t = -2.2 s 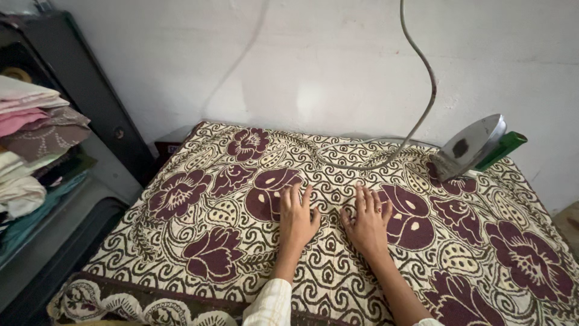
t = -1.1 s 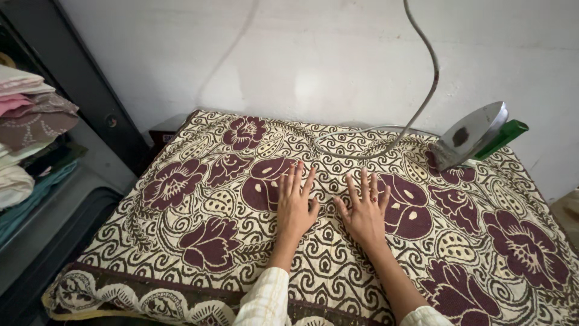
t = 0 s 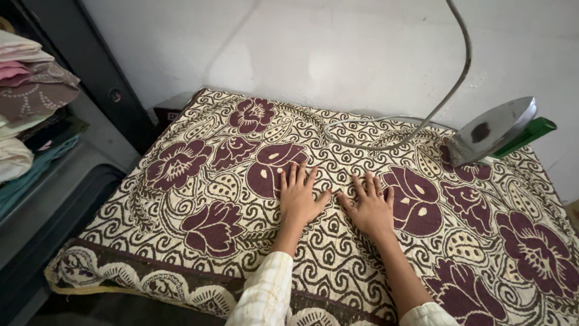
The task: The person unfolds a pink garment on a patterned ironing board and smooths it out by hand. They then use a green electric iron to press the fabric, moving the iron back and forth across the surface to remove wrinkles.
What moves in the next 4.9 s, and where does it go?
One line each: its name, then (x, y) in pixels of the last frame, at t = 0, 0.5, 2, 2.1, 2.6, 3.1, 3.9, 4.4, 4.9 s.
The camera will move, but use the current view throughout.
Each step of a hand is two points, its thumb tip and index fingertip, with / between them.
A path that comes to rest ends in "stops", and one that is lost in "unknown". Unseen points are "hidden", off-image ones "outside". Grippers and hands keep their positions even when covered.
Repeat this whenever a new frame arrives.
folded off-white cloth: (16, 47) (16, 47) (16, 47) (16, 47) outside (88, 59) (276, 180) (257, 169) (17, 165)
left hand: (331, 191)/(315, 165) (330, 191)/(314, 165) (245, 207)/(234, 168) (202, 196)/(185, 157) outside (139, 54)/(142, 61) (247, 188)/(207, 166) (280, 209)/(257, 155) outside

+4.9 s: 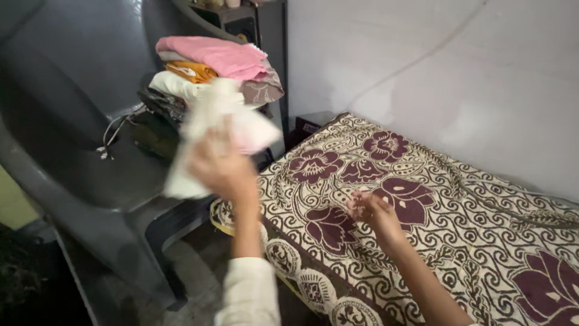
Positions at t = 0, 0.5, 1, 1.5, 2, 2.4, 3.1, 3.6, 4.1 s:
folded off-white cloth: (217, 129) (139, 175) (139, 175) (139, 175) (139, 175) (139, 175) hidden hidden hidden
pink trousers: (217, 55) (217, 55) (335, 128) (422, 252) (464, 247) (461, 240) (431, 222) (437, 224) (438, 232)
left hand: (229, 135)/(223, 116) (239, 92)/(226, 64) (404, 147)/(404, 146) (392, 219)/(365, 207) (443, 260)/(430, 248) (427, 261)/(434, 216) (448, 229)/(466, 208) (424, 253)/(435, 237) outside/(437, 300)
right hand: (364, 194)/(352, 198) (386, 205)/(374, 204) (422, 213)/(404, 209) (469, 279)/(471, 245) (449, 283)/(450, 258) (529, 265)/(508, 253) (473, 268)/(470, 256) (477, 298)/(476, 272) (516, 294)/(502, 259)

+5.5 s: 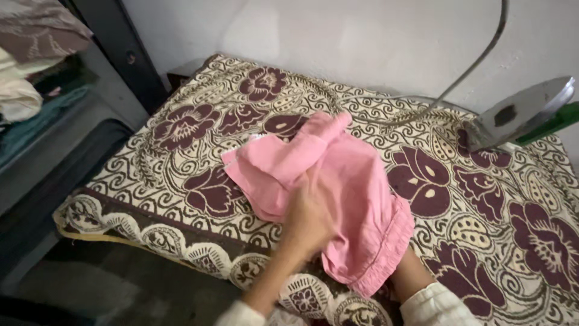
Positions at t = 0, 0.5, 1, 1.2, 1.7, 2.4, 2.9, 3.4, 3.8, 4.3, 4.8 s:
pink trousers: (330, 190) (329, 158) (322, 162) (325, 174) (313, 165) (293, 150) (294, 159) (290, 168) (284, 173) (293, 168) (294, 166)
left hand: (339, 201)/(328, 179) (233, 51)/(221, 17) (366, 209)/(367, 207) (406, 273)/(408, 263) (333, 206)/(340, 194) (282, 162)/(271, 139) (305, 198)/(294, 171) (300, 193)/(276, 171) (278, 189)/(248, 175) (281, 193)/(268, 177) (296, 190)/(286, 170)
right hand: (360, 180)/(352, 174) (367, 176)/(359, 168) (354, 203)/(349, 194) (350, 201)/(345, 191) (349, 203)/(342, 189) (345, 168)/(343, 151) (332, 171)/(336, 147) (320, 200)/(314, 175) (331, 204)/(322, 169) (321, 181)/(320, 157) (333, 183)/(323, 149)

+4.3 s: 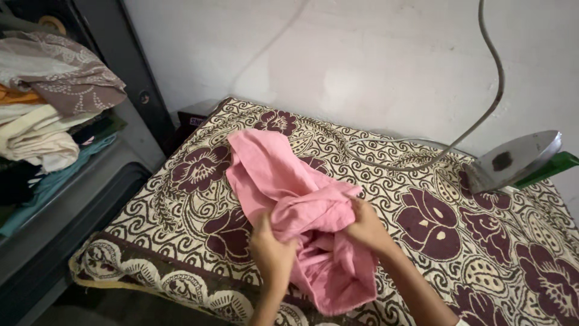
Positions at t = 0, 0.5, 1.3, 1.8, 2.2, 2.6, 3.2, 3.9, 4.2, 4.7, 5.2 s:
pink trousers: (306, 208) (307, 206) (334, 195) (335, 194) (325, 196) (329, 198) (331, 203) (336, 203) (336, 205) (349, 208) (350, 206)
left hand: (295, 233)/(281, 217) (309, 230)/(299, 210) (338, 203)/(327, 177) (345, 209)/(336, 183) (329, 199)/(321, 179) (325, 197)/(315, 183) (334, 193)/(315, 179) (347, 201)/(335, 182) (350, 205)/(338, 183) (370, 237)/(375, 201) (371, 230)/(379, 204)
right hand: (334, 222)/(332, 196) (346, 223)/(335, 189) (371, 203)/(372, 192) (368, 203)/(380, 188) (340, 210)/(350, 193) (355, 213)/(368, 198) (358, 203)/(363, 192) (461, 151)/(477, 130) (452, 163)/(481, 134) (517, 196)/(533, 200) (508, 190)/(523, 204)

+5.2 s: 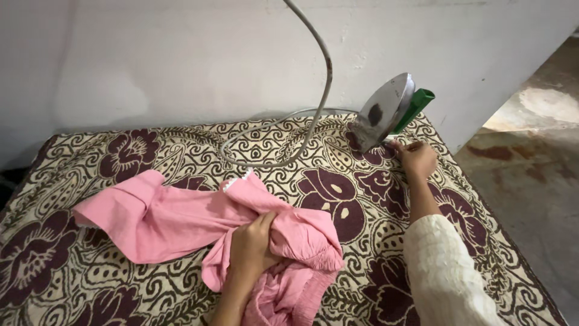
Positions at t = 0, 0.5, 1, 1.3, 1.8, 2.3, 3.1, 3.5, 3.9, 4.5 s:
pink trousers: (244, 226) (245, 227) (242, 221) (230, 236) (191, 245) (193, 241) (208, 238) (213, 243) (214, 259) (236, 246)
left hand: (276, 243)/(274, 211) (283, 252)/(273, 212) (280, 245)/(271, 211) (256, 228)/(245, 215) (181, 234)/(170, 221) (191, 227)/(181, 223) (198, 236)/(192, 219) (204, 230)/(203, 209) (211, 291)/(225, 257) (222, 255)/(210, 235)
right hand: (392, 144)/(407, 152) (390, 144)/(408, 154) (398, 155)/(402, 155) (293, 283)/(287, 206) (217, 249)/(213, 214) (206, 257)/(208, 224) (235, 226)/(248, 198) (245, 240)/(239, 231) (232, 235)/(232, 211) (351, 184)/(337, 176)

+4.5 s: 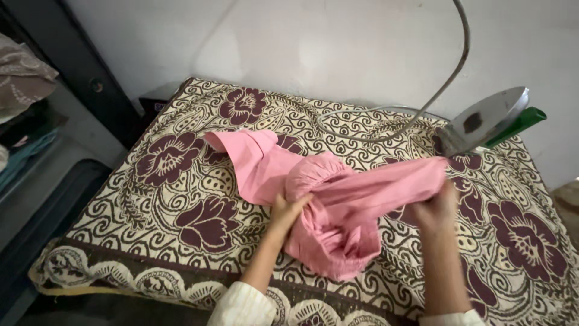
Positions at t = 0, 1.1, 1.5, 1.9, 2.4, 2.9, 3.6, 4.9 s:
pink trousers: (321, 195) (335, 194) (334, 204) (341, 198) (334, 205) (324, 202) (325, 199) (344, 252)
left hand: (311, 196)/(300, 181) (262, 166)/(258, 163) (356, 258)/(295, 228) (300, 191)/(288, 158) (275, 196)/(262, 191) (276, 183)/(283, 175) (320, 202)/(307, 178) (341, 290)/(316, 248)
right hand: (438, 168)/(426, 159) (497, 188)/(497, 191) (360, 209)/(372, 164) (375, 182)/(377, 171) (389, 194)/(396, 182) (322, 213)/(324, 165) (323, 230)/(326, 163) (353, 253)/(354, 233)

